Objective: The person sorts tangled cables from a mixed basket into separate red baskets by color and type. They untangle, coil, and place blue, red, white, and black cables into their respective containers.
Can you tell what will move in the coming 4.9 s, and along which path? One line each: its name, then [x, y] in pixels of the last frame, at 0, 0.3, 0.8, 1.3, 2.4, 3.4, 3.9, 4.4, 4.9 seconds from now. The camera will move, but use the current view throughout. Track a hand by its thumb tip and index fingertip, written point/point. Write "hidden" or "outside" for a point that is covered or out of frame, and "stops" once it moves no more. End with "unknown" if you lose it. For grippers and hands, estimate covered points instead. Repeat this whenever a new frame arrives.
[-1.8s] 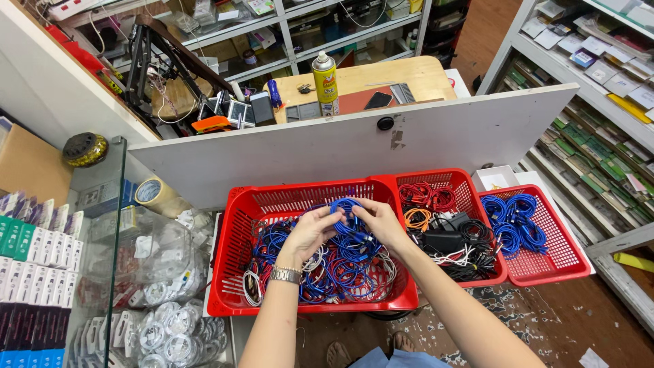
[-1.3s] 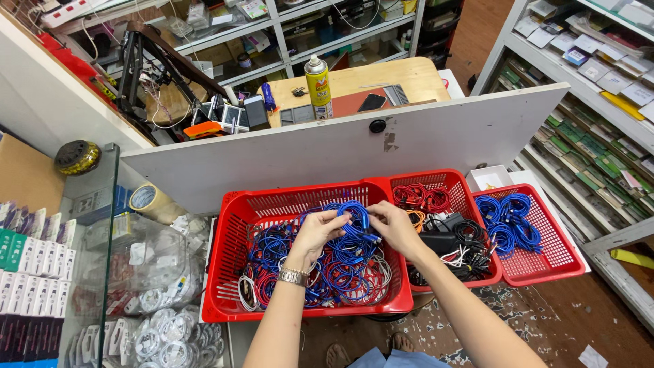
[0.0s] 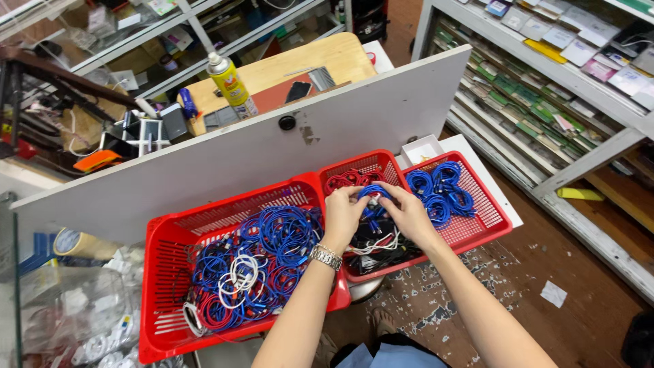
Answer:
coiled blue cable: [374, 197] [441, 191] [455, 190] [444, 202] [455, 198] stops
white cable: [241, 279] [241, 279] [241, 279] [241, 279] [231, 267] [276, 210] [277, 239] [288, 249] [288, 249]
thin black cable: hidden hidden hidden hidden hidden [202, 247] [188, 233] [276, 218] [399, 197]
left hand: [368, 197]/[362, 186] [426, 190]/[425, 179] [448, 213]/[453, 203] [443, 194]/[445, 193] [213, 259]/[210, 247] [204, 248]/[215, 241] [188, 237]/[202, 226] [243, 250]/[255, 248] [307, 238]/[313, 236]
right hand: [379, 199]/[375, 181] [452, 189]/[452, 178] [469, 183]/[471, 175] [454, 175]/[454, 170] [230, 254]/[233, 254] [272, 186]/[266, 191] [262, 218]/[263, 206] [295, 188]/[299, 200] [399, 184]/[395, 190]

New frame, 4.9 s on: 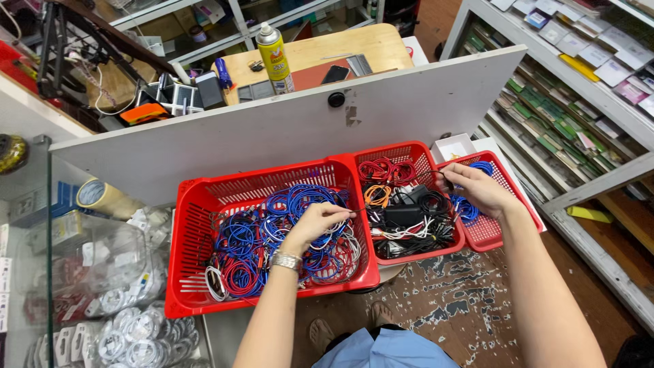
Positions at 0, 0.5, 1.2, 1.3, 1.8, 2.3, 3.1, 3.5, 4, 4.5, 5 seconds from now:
white cable: [323, 238] [323, 238] [323, 238] [323, 238] [323, 238] [303, 227] [311, 225] [280, 204] [258, 208] [276, 220] [261, 206]
thin black cable: [446, 185] [422, 228] hidden hidden hidden hidden hidden hidden hidden hidden hidden
loose blue cable: hidden hidden [275, 241] [270, 245] [254, 207] [233, 208] [225, 230] [221, 231] hidden hidden hidden
left hand: [348, 214]/[352, 213] [394, 221]/[389, 218] [272, 242]/[272, 243] [262, 243]/[263, 243] [282, 222]/[277, 211] [213, 197]/[228, 196] [220, 245]/[226, 239] [275, 210]/[280, 200] [244, 215]/[244, 212] [259, 213]/[264, 213] [246, 200]/[249, 188]
right hand: [445, 173]/[439, 179] [443, 220]/[454, 213] [299, 263]/[290, 259] [297, 264]/[284, 257] [252, 188]/[242, 184] [300, 230]/[291, 212] [314, 220]/[315, 217] [280, 196]/[276, 196] [300, 186]/[299, 175] [283, 190]/[285, 189] [259, 210]/[252, 206]

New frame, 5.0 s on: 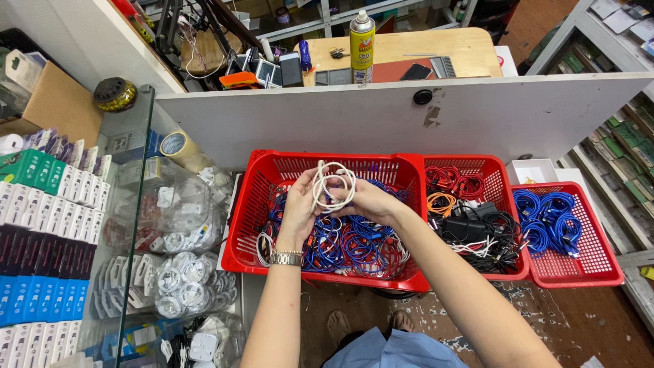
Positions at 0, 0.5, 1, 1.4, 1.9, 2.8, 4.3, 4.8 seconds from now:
white cable: [333, 187] [322, 179] [366, 193] [376, 189] [340, 193] [340, 189] [310, 212] [332, 172]
left hand: [321, 178]/[325, 168] [293, 191]/[288, 185] [348, 206]/[340, 219] [326, 198]/[338, 202] [273, 182]/[286, 188] [286, 193]/[291, 200] [266, 160]/[280, 159] [312, 154]/[327, 163]
right hand: [332, 190]/[324, 185] [384, 147]/[373, 155] [410, 158]/[393, 161] [439, 146]/[428, 152] [425, 179]/[418, 186] [441, 154]/[431, 139] [333, 225]/[328, 231] [347, 180]/[345, 189]

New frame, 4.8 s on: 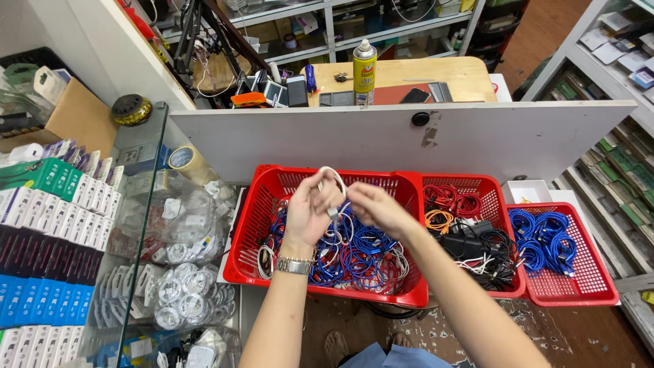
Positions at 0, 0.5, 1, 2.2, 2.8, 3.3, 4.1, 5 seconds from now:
white cable: [333, 187] [351, 197] [359, 206] [338, 217] [349, 218] [365, 201] [368, 211] [393, 209]
left hand: [315, 169]/[329, 178] [332, 196]/[344, 224] [337, 213]/[329, 237] [329, 189]/[343, 198] [351, 196]/[357, 216] [361, 200]/[369, 195] [365, 206]/[372, 204] [393, 199]/[390, 196]
right hand: [348, 194]/[345, 203] [377, 180]/[374, 187] [387, 192]/[383, 200] [343, 255]/[346, 266] [352, 222]/[355, 215] [369, 197]/[368, 192] [371, 206]/[380, 192] [401, 210]/[399, 206]

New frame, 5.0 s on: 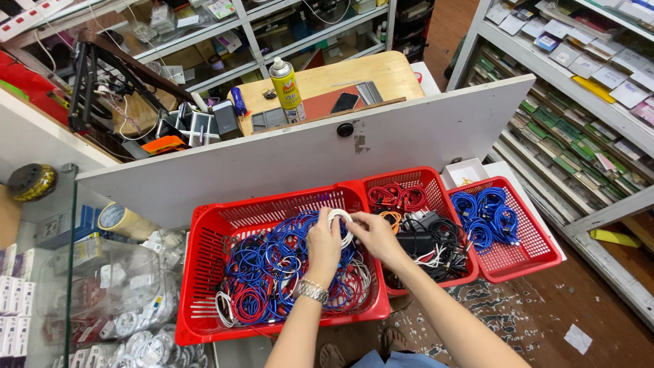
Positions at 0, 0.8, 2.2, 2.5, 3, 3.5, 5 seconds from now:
white cable: [339, 227] [390, 210] [346, 232] [371, 217] [368, 213] [377, 214] [393, 222]
left hand: [337, 217]/[334, 214] [383, 199]/[392, 201] [352, 225]/[358, 220] [368, 211]/[371, 216] [359, 207]/[365, 206] [378, 212]/[374, 205] [384, 212]/[391, 206]
right hand: [348, 226]/[346, 221] [400, 204]/[397, 200] [404, 203]/[397, 212] [401, 204]/[392, 204] [395, 224]/[388, 224] [384, 210]/[387, 206] [417, 210]/[403, 210]

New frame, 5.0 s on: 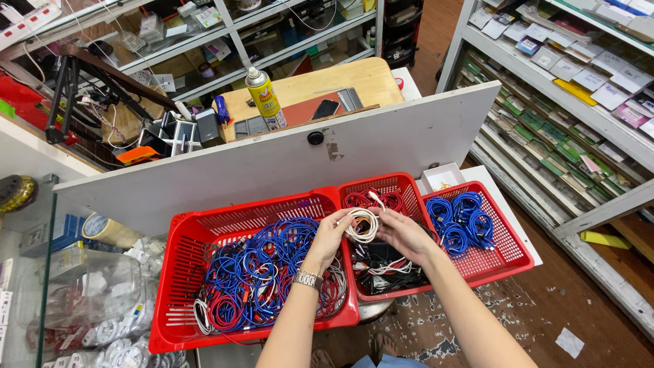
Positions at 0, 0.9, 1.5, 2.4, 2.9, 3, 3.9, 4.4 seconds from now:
left hand: [351, 216]/[359, 209] [347, 214]/[353, 210] [344, 215]/[350, 209] [348, 224]/[346, 205] [358, 241]/[352, 237] [359, 233]/[356, 220] [337, 225]/[339, 222] [348, 213]/[332, 198]
right hand: [384, 213]/[371, 213] [358, 225]/[364, 202] [360, 229]/[353, 225] [373, 222]/[373, 214] [366, 226]/[368, 215] [364, 224]/[367, 213] [360, 228]/[365, 215] [365, 209]/[369, 203]

